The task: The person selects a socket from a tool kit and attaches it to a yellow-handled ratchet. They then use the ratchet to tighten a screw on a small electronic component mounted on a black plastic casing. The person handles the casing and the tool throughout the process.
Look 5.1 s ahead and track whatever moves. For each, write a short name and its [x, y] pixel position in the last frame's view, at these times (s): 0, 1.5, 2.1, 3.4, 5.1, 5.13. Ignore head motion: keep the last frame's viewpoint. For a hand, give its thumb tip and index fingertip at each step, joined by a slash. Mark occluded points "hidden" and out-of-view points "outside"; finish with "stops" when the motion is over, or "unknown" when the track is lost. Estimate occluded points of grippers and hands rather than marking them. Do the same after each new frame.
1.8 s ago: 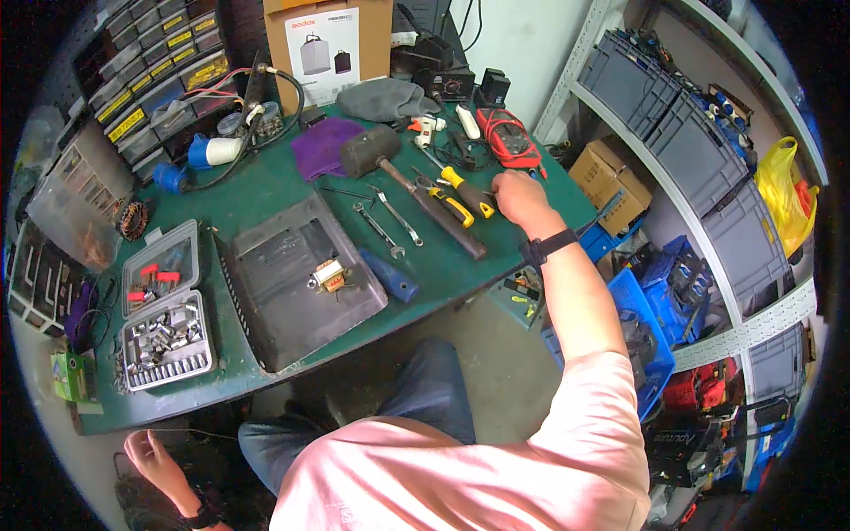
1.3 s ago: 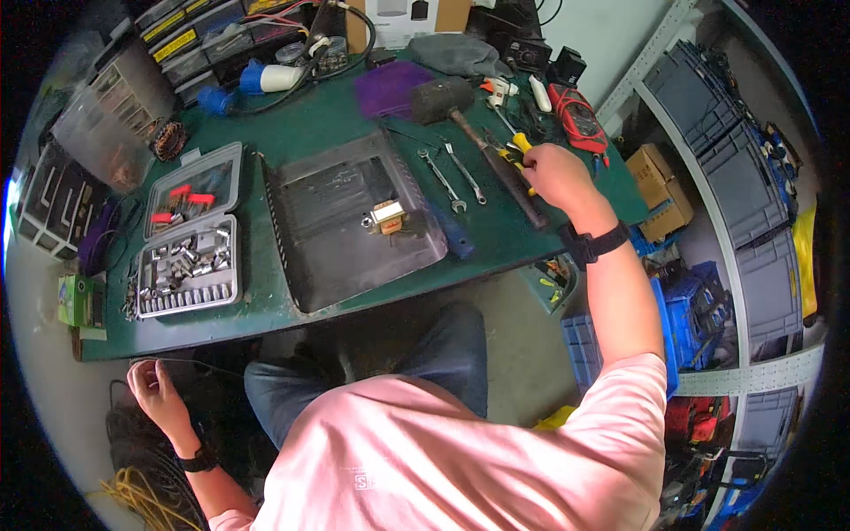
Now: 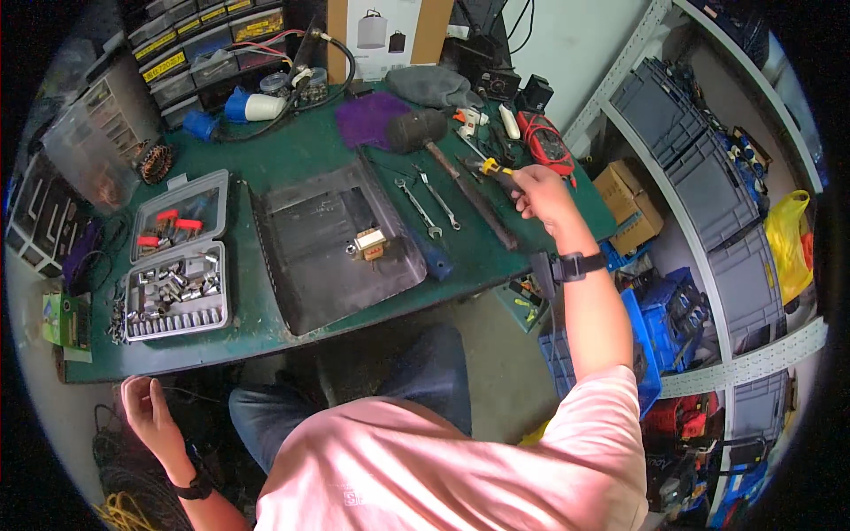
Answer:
yellow and black ratchet wrench: [502, 173] [379, 325] [395, 318] [387, 339] [379, 259] [377, 259]
left hand: [152, 382]/[150, 386] [346, 313]/[355, 309] [362, 312]/[362, 302] [345, 331]/[359, 299] [302, 305]/[273, 277] [302, 304]/[273, 275]
right hand: [512, 175]/[510, 177] [396, 348]/[386, 317] [417, 323]/[385, 310] [392, 358]/[390, 319] [394, 270]/[389, 245] [393, 270]/[388, 246]

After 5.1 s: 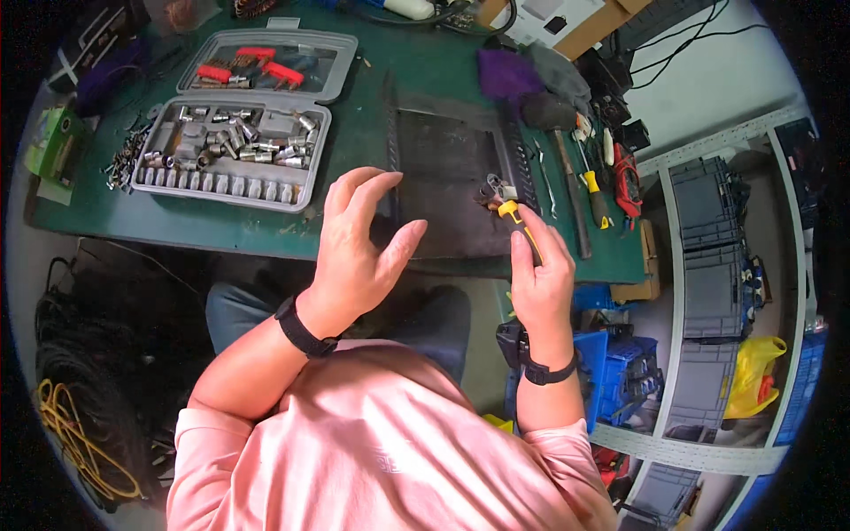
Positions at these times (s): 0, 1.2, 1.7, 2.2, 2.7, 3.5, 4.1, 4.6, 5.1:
yellow and black ratchet wrench: [513, 216] [553, 254] [556, 271] [550, 271] [542, 270] [541, 292] [520, 294] [520, 294] [505, 287]
small chrome socket: [496, 195] [496, 195] [499, 190] hidden hidden [514, 286] [513, 294] [515, 293] [497, 273]
left hand: [415, 225]/[395, 179] [434, 207]/[426, 183] [457, 189]/[448, 177] [458, 167]/[445, 159] [491, 222]/[480, 215] [474, 285]/[460, 282] [470, 290]/[461, 287] [489, 286]/[489, 285] [478, 273]/[475, 255]
right hand: [519, 234]/[523, 208] [555, 278]/[567, 248] [572, 288]/[557, 261] [573, 285]/[548, 262] [559, 289]/[539, 258] [541, 321]/[548, 277] [526, 319]/[525, 282] [522, 321]/[529, 281] [506, 315]/[515, 273]

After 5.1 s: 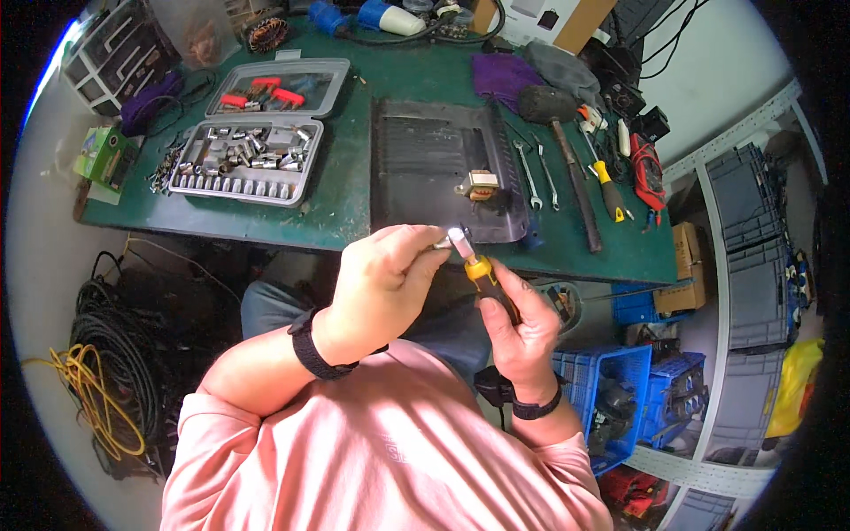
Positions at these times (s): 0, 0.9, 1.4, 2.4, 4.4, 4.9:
yellow and black ratchet wrench: [481, 272] [483, 272] [477, 270] [472, 275] [487, 204] [478, 202]
small chrome socket: [442, 244] [445, 250] [447, 247] [440, 246] [463, 190] [463, 188]
left hand: [444, 254]/[438, 235] [446, 253]/[452, 259] [447, 264]/[440, 243] [439, 249]/[440, 249] [366, 227]/[351, 192] [381, 236]/[373, 203]
right hand: [481, 301]/[493, 258] [483, 299]/[491, 256] [477, 301]/[479, 259] [469, 303]/[471, 260] [497, 231]/[497, 189] [484, 222]/[485, 189]

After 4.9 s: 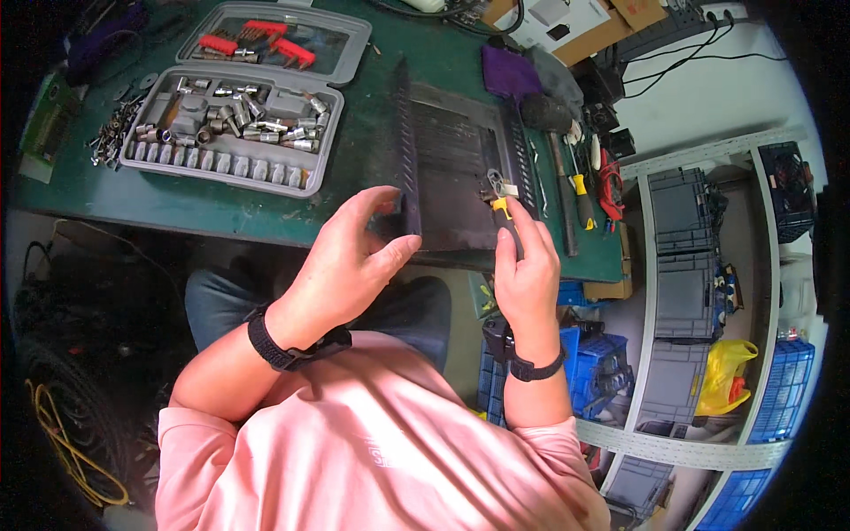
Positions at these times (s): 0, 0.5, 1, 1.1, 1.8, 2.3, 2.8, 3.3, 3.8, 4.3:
yellow and black ratchet wrench: [502, 211] [503, 212] [499, 210] [497, 210] [494, 211] [500, 212] [502, 213] [496, 212] [508, 217] [556, 236]
small chrome socket: [486, 194] [488, 196] [488, 196] [489, 197] [487, 194] [486, 194] [488, 194] [486, 195] [489, 194] [539, 201]
left hand: [412, 241]/[391, 198] [416, 243]/[396, 198] [416, 241]/[396, 192] [418, 239]/[396, 186] [431, 244]/[402, 184] [425, 252]/[399, 183] [425, 254]/[396, 184] [427, 254]/[400, 189] [419, 248]/[397, 182] [466, 214]/[480, 169]
right hand: [506, 232]/[512, 200] [505, 235]/[513, 203] [495, 237]/[509, 202] [492, 239]/[508, 205] [480, 238]/[508, 205] [490, 236]/[512, 206] [497, 240]/[516, 204] [486, 239]/[512, 206] [500, 243]/[527, 209] [548, 262]/[565, 234]

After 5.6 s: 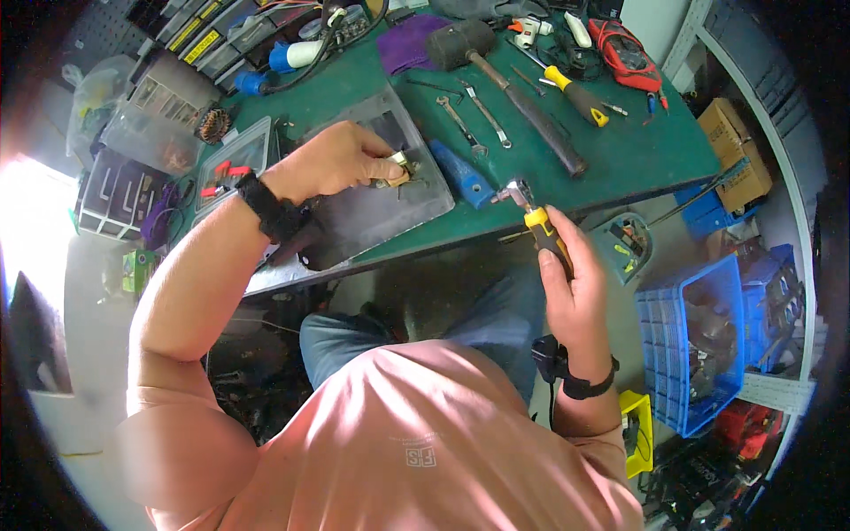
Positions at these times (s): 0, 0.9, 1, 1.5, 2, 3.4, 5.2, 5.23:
yellow and black ratchet wrench: [539, 223] [424, 157] [422, 157] [417, 161] [419, 159] [421, 163] [398, 186] [394, 188]
small chrome socket: [501, 196] hidden hidden hidden hidden hidden [349, 178] [345, 181]
left hand: [401, 174]/[390, 172] [338, 181]/[344, 152] [325, 184]/[330, 155] [299, 198]/[296, 171] [298, 205]/[293, 173] [304, 206]/[294, 178] [304, 213]/[303, 189] [310, 215]/[311, 195]
right hand: [546, 252]/[552, 210] [441, 186]/[437, 149] [440, 187]/[434, 150] [427, 184]/[428, 154] [426, 182]/[434, 158] [427, 198]/[433, 167] [419, 208]/[412, 177] [417, 213]/[409, 182]

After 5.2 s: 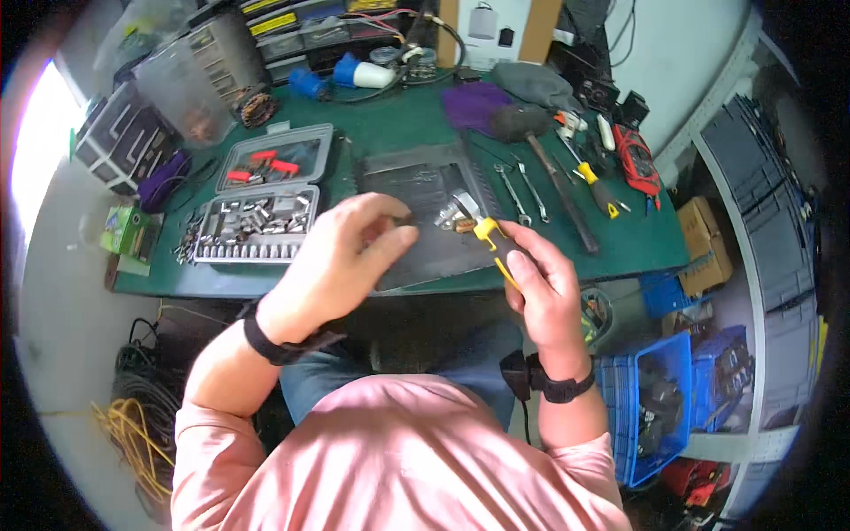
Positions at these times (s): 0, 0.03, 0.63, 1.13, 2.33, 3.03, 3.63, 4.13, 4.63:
yellow and black ratchet wrench: [489, 234] [486, 234] [447, 308] [466, 240] [455, 235] [454, 235] [454, 234] [474, 236] [454, 239]
left hand: [403, 234]/[399, 210] [411, 237]/[407, 218] [420, 285]/[421, 299] [378, 309]/[367, 276] [397, 302]/[388, 258] [397, 301]/[388, 261] stops
right hand: [508, 256]/[498, 229] [506, 258]/[495, 232] [449, 337]/[436, 301] [479, 270]/[472, 225] [460, 264]/[459, 222] [453, 264]/[460, 224] [453, 262]/[458, 222] [484, 263]/[471, 221] [454, 272]/[454, 227]

